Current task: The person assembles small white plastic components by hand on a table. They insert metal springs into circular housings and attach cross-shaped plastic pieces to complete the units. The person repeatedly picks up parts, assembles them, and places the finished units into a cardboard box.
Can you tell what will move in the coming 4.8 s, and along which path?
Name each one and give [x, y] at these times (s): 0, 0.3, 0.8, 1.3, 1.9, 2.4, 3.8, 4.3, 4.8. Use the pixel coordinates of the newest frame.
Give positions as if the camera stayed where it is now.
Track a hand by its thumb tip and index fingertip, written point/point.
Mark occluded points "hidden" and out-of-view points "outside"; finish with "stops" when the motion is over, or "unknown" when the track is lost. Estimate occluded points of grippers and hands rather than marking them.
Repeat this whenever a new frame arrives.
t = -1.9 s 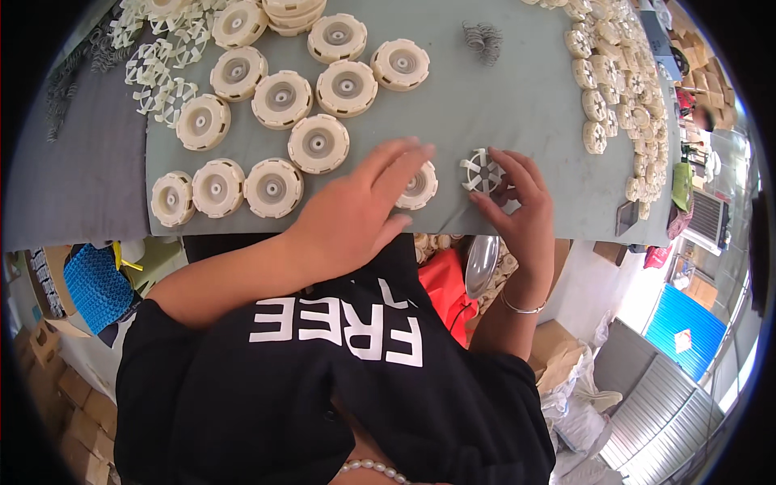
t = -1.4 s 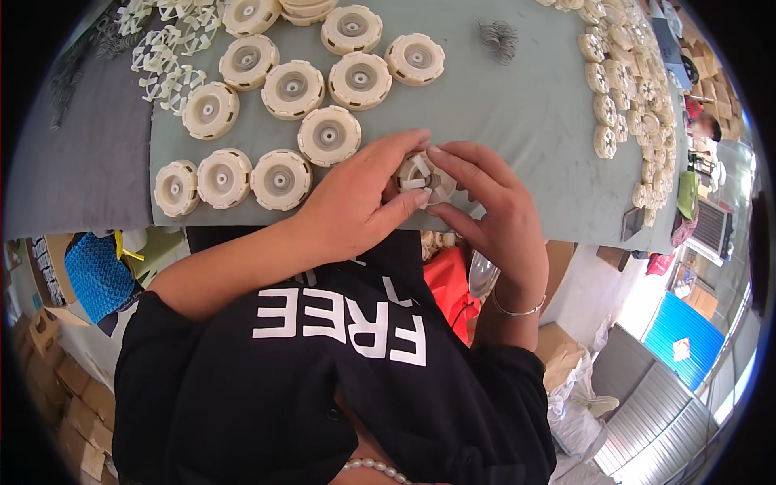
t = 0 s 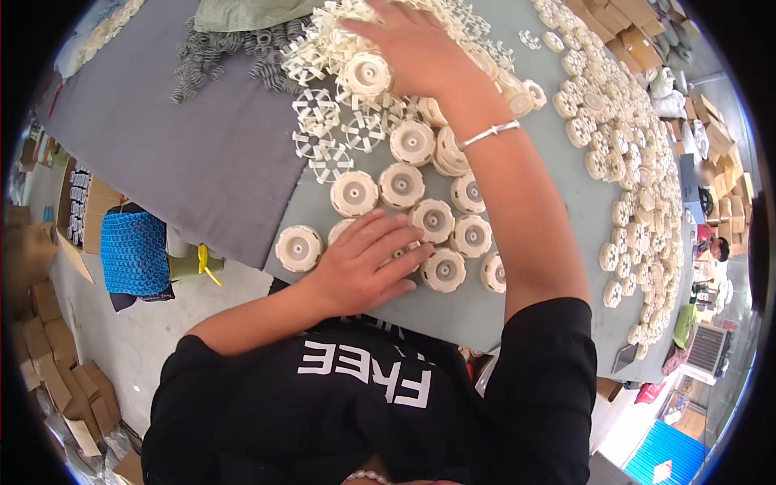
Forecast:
round cream housing: [493, 273] [493, 273] [493, 273] [504, 271] [485, 315] [486, 318] hidden hidden hidden
round cream housing: [444, 270] [444, 270] [444, 270] [444, 270] [444, 270] [444, 270] [457, 299] [455, 296] hidden
round cream housing: [367, 75] [346, 59] [266, 140] stops
white spoked plastic piece: hidden hidden [536, 59] [534, 296] [515, 334] [482, 316] hidden hidden hidden
white spoked plastic piece: hidden hidden hidden [536, 292] [535, 294] [535, 294] [504, 307] [456, 297] hidden
left hand: [408, 283]/[426, 248] [411, 279]/[426, 243] [401, 265]/[413, 237] [473, 319]/[511, 275] [460, 335]/[494, 296] [468, 324]/[490, 290] [441, 322]/[466, 270] [440, 305]/[463, 264] [469, 277]/[490, 245]
right hand: [377, 72]/[350, 19] [373, 60]/[346, 29] [520, 84]/[538, 46] [518, 313]/[547, 280] [500, 352]/[525, 320] [473, 340]/[498, 306] [492, 328]/[513, 292] [459, 319]/[474, 281] [513, 154]/[517, 136]

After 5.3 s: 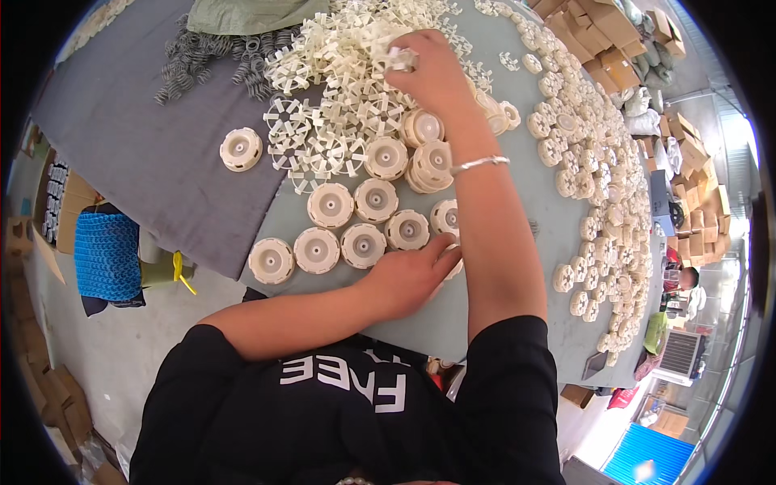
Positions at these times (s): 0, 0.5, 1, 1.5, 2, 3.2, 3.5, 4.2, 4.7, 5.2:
round cream housing: [451, 261] [455, 264] [450, 309] [439, 318] [435, 318] [420, 349] [542, 310] stops
round cream housing: [407, 230] [407, 230] [407, 230] [407, 230] [407, 230] [407, 230] [407, 230] [429, 292] [421, 310] [423, 308]
white spoked plastic piece: hidden [494, 261] [471, 306] [471, 306] [455, 308] [413, 346] hidden hidden hidden hidden
white spoked plastic piece: hidden [496, 269] [517, 302] [506, 323] hidden [476, 311] [476, 311] [476, 311] [484, 315] [424, 308]
white spoked plastic piece: hidden [495, 252] [470, 273] stops
left hand: [431, 283]/[454, 249] [440, 292]/[461, 256] [420, 326]/[457, 293] [403, 336]/[442, 293] [407, 341]/[430, 287] [391, 334]/[420, 303] [351, 297]/[361, 254] [407, 306]/[435, 269] [409, 326]/[430, 295] [405, 318]/[428, 283]
right hand: [389, 75]/[393, 48] [492, 277]/[513, 247] [480, 314]/[524, 287] [487, 337]/[519, 309] [443, 331]/[463, 302] [418, 365]/[428, 331] [500, 341]/[529, 315] [496, 317]/[512, 303] [474, 336]/[494, 302] [417, 331]/[438, 295]

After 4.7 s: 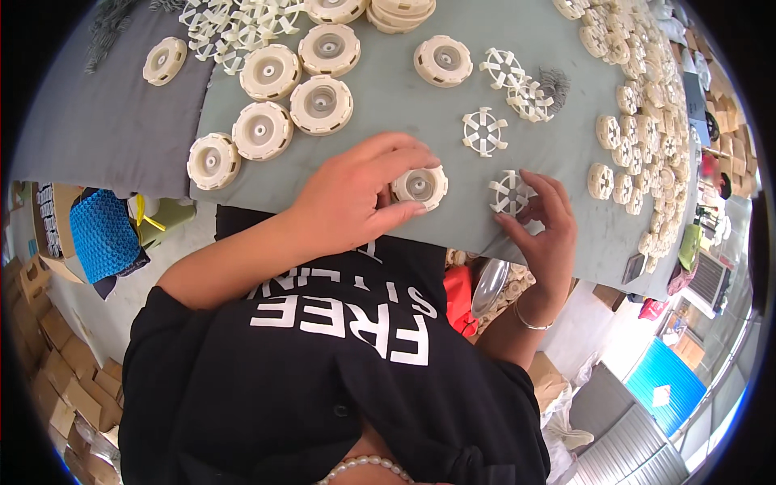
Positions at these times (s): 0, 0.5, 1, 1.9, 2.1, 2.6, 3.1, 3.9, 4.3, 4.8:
round cream housing: [420, 186] [421, 182] [485, 183] hidden hidden hidden hidden hidden hidden hidden
round cream housing: [443, 61] [443, 61] [443, 61] [427, 183] [432, 185] [425, 182] [585, 148] [592, 102] stops
white spoked plastic piece: [510, 193] [423, 182] [485, 183] hidden hidden hidden hidden hidden hidden hidden
white spoked plastic piece: [484, 131] [484, 131] [484, 131] [509, 173] [435, 184] [424, 181] [589, 147] hidden hidden hidden
white spoked plastic piece: [501, 68] [501, 68] [501, 68] [501, 68] [501, 68] [501, 68] [501, 68] [461, 49] [430, 95] [412, 102]
white spoked plastic piece: [533, 103] [533, 103] [533, 103] [533, 103] [533, 103] [533, 103] [533, 103] [520, 132] stops
bunch of metal springs: [553, 86] [553, 86] [553, 86] [553, 86] [553, 86] [553, 86] [553, 86] [553, 86] [479, 23] [410, 186]
left hand: [409, 211]/[431, 165] [400, 200]/[426, 149] [401, 193]/[430, 130] [420, 224]/[438, 155] [416, 207]/[432, 144] [416, 191]/[438, 136] [379, 73]/[391, 6] [446, 103]/[464, 59] [427, 123]/[439, 61] [412, 159]/[423, 171]
right hand: [499, 221]/[522, 176] [421, 217]/[442, 164] [484, 206]/[510, 171] [489, 195]/[516, 153] [444, 216]/[450, 160] [425, 219]/[432, 160] [557, 180]/[591, 159] [514, 105]/[531, 87] [483, 44]/[487, 23] [443, 200]/[446, 184]

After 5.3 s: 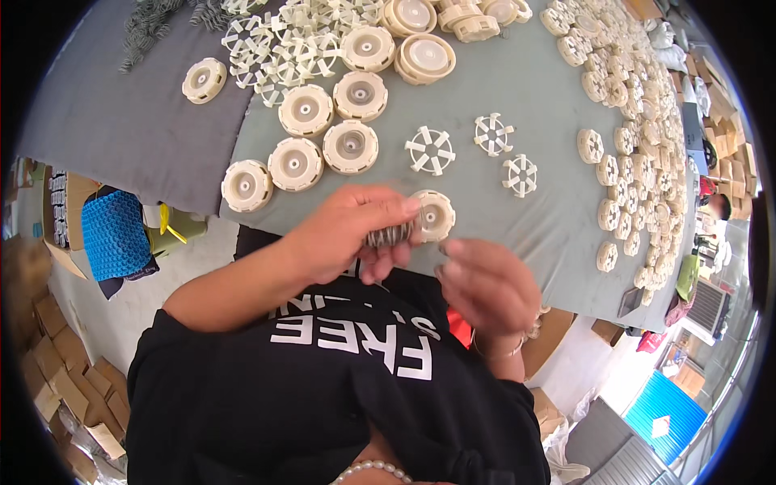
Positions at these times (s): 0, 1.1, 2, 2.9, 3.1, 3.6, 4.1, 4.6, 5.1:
bunch of metal springs: [388, 234] [377, 224] [424, 285] [392, 295] [401, 290] [420, 286] [410, 275] [395, 303] [369, 256]
round cream housing: [426, 56] [479, 135] [480, 224] stops
round cream housing: hidden [523, 132] [515, 243] stops
metal coil spring: hidden hidden hidden hidden [537, 250] [518, 245] stops
left hand: [410, 209]/[417, 231] [387, 203]/[395, 221] [437, 296]/[429, 306] [400, 320]/[408, 310] [410, 312]/[423, 306] [415, 302]/[434, 259] [419, 284]/[418, 279] [411, 275]/[410, 292] [386, 238]/[393, 256]
right hand: [447, 265]/[451, 259] [500, 147]/[505, 121] [431, 309]/[445, 277] [467, 244]/[485, 219] [524, 256]/[543, 235] [431, 299]/[449, 271] [422, 314]/[430, 302] [414, 311]/[418, 298] [409, 316]/[408, 299]

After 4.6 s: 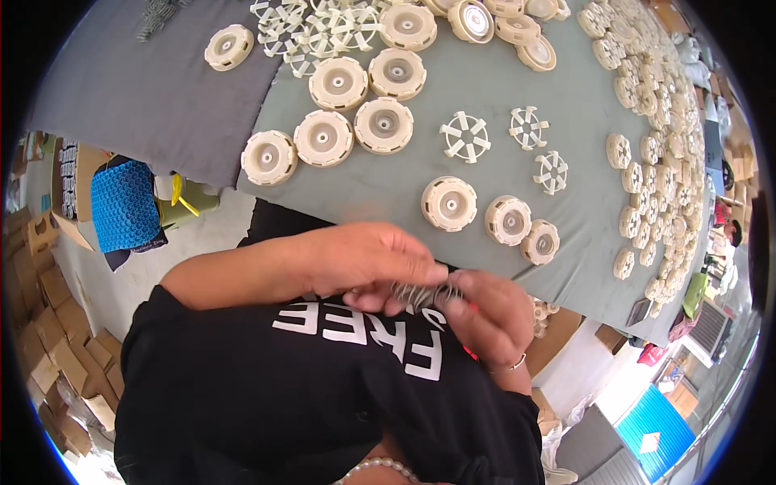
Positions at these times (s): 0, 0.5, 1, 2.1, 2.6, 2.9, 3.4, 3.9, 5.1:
bunch of metal springs: [422, 293] [399, 243] [395, 209] hidden hidden hidden [526, 127] [517, 145] hidden
round cream housing: hidden hidden hidden [539, 79] [569, 107] stops
round cream housing: hidden hidden hidden hidden [527, 87] [493, 66] stops
metal coil spring: hidden [445, 323] [460, 209] [451, 207] stops
left hand: [438, 266]/[433, 283] [414, 225]/[419, 244] [423, 223]/[428, 200] [463, 91]/[466, 57] [523, 106]/[530, 74] [532, 50]/[517, 44] [535, 140]/[541, 107] [527, 143]/[535, 146] [530, 255]/[520, 258]
right hand: [437, 303]/[444, 290] [432, 308]/[438, 291] [447, 213]/[462, 189] [541, 99]/[539, 70] [562, 69]/[564, 64] [510, 24]/[531, 22] [562, 131]/[555, 111] [575, 135]/[588, 121] [513, 84]/[519, 65]

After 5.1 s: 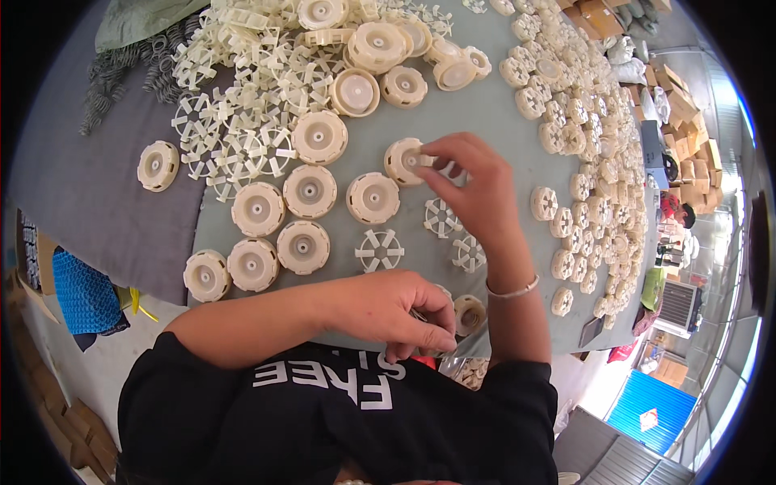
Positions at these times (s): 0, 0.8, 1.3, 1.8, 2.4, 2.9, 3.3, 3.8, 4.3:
bunch of metal springs: hidden [416, 325] [414, 314] [411, 308] [381, 253] [388, 257] [405, 232] [417, 218] hidden
round cream housing: [444, 52] [444, 52] [444, 56] [467, 82] [457, 128] stops
metal coil spring: [420, 160] [404, 160] stops
metal coil spring: hidden hidden hidden hidden [444, 249] [472, 195] [484, 169] stops
left hand: [447, 347]/[441, 346] [454, 348]/[448, 346] [450, 331]/[446, 332] [451, 326]/[445, 325] [434, 275]/[433, 237] [427, 277]/[430, 254] [415, 246]/[428, 219] [409, 222]/[417, 199] [406, 199]/[415, 209]
right hand: [427, 175]/[433, 153] [488, 89]/[496, 66] [453, 70]/[461, 46] [457, 79]/[465, 62] [445, 265]/[446, 232] [453, 269]/[459, 251] [487, 179]/[495, 172] [429, 247]/[437, 217] [448, 235]/[459, 217]

